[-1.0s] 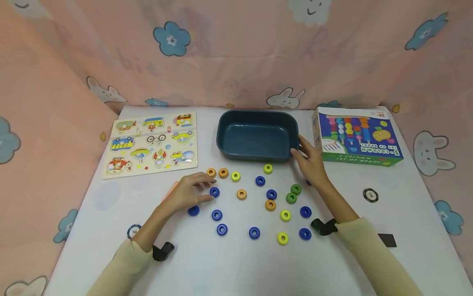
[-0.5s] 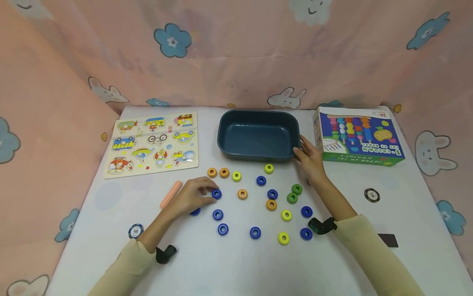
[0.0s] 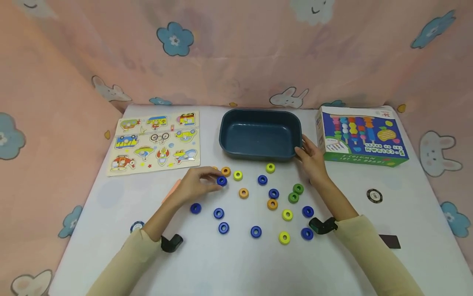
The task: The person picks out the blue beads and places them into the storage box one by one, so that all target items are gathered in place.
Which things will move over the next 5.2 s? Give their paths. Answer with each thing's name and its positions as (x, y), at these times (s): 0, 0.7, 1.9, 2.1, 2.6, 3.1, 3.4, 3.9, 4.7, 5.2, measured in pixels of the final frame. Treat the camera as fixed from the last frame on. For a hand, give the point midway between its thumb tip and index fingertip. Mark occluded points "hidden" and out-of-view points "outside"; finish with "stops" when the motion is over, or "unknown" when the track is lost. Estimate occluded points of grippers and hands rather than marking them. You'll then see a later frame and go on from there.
blue ring bead: (222, 181) (238, 130) (233, 142) stops
blue ring bead: (195, 208) (195, 208) (195, 208) (195, 208) (195, 210) (194, 211) (199, 195) (227, 149) (244, 147) (244, 147)
left hand: (224, 182) (240, 131) (219, 155) (212, 177) (200, 209) (198, 212) (203, 196) (231, 151) (249, 130) (241, 143)

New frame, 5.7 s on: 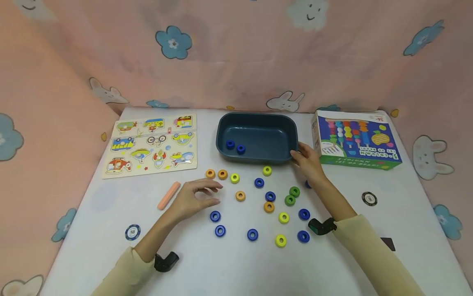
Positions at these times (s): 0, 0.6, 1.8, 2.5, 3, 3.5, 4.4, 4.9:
blue ring bead: (215, 216) (216, 219) (237, 142) (248, 142) stops
blue ring bead: (220, 231) (220, 231) (220, 231) (220, 231) (220, 231) (220, 231) (220, 232) (229, 188)
left hand: (221, 196) (218, 220) (240, 143) (246, 132) (238, 143) (229, 192) (224, 234) (232, 190)

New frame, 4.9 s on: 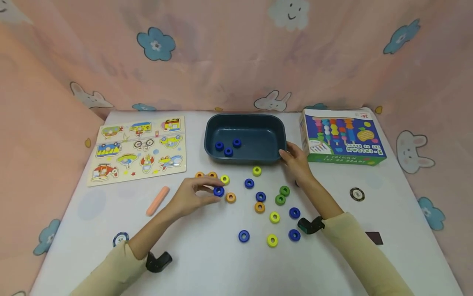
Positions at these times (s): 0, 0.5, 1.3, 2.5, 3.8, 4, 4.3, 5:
blue ring bead: (219, 191) (222, 140) stops
blue ring bead: hidden hidden hidden (300, 185) (265, 138) (260, 133) (254, 149) (254, 149)
left hand: (221, 193) (226, 140) (219, 124) (209, 131) stops
right hand: (283, 146) (283, 146) (283, 146) (300, 182) (264, 137) (260, 132) (261, 131) (260, 166)

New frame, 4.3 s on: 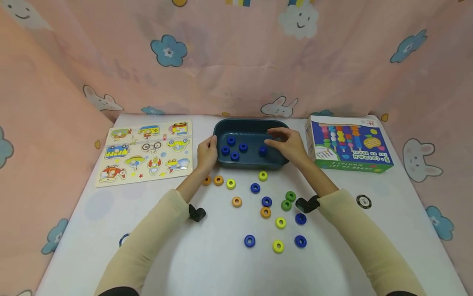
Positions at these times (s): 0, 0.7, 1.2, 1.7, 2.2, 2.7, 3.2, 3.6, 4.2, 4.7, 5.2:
blue ring bead: (255, 188) (255, 188) (254, 189) (254, 188) (259, 167) (267, 144) (278, 153) stops
right hand: (268, 136) (267, 170) (254, 189) (254, 189) (259, 169) (266, 144) (279, 132) (282, 147) (270, 193) (266, 205) (267, 194)

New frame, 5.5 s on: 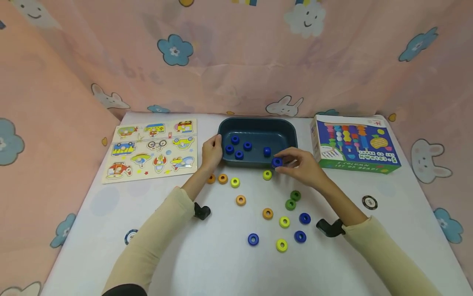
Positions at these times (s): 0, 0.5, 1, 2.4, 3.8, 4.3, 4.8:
blue ring bead: (277, 162) (277, 137) stops
blue ring bead: (305, 218) (305, 218) (305, 218) (304, 217) (290, 165) (279, 140) (273, 158)
right hand: (277, 164) (276, 137) (282, 135) (305, 211) (292, 165) (279, 140) (281, 138)

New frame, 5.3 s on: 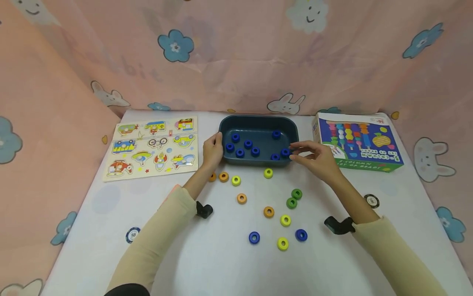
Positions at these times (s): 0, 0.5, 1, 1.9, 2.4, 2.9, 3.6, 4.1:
blue ring bead: (301, 235) (301, 235) (301, 234) (302, 211) (282, 147) (274, 135) (261, 158) (261, 158)
right hand: (293, 151) (306, 188) (301, 225) (304, 210) (284, 144) (275, 132) (277, 150) (266, 203)

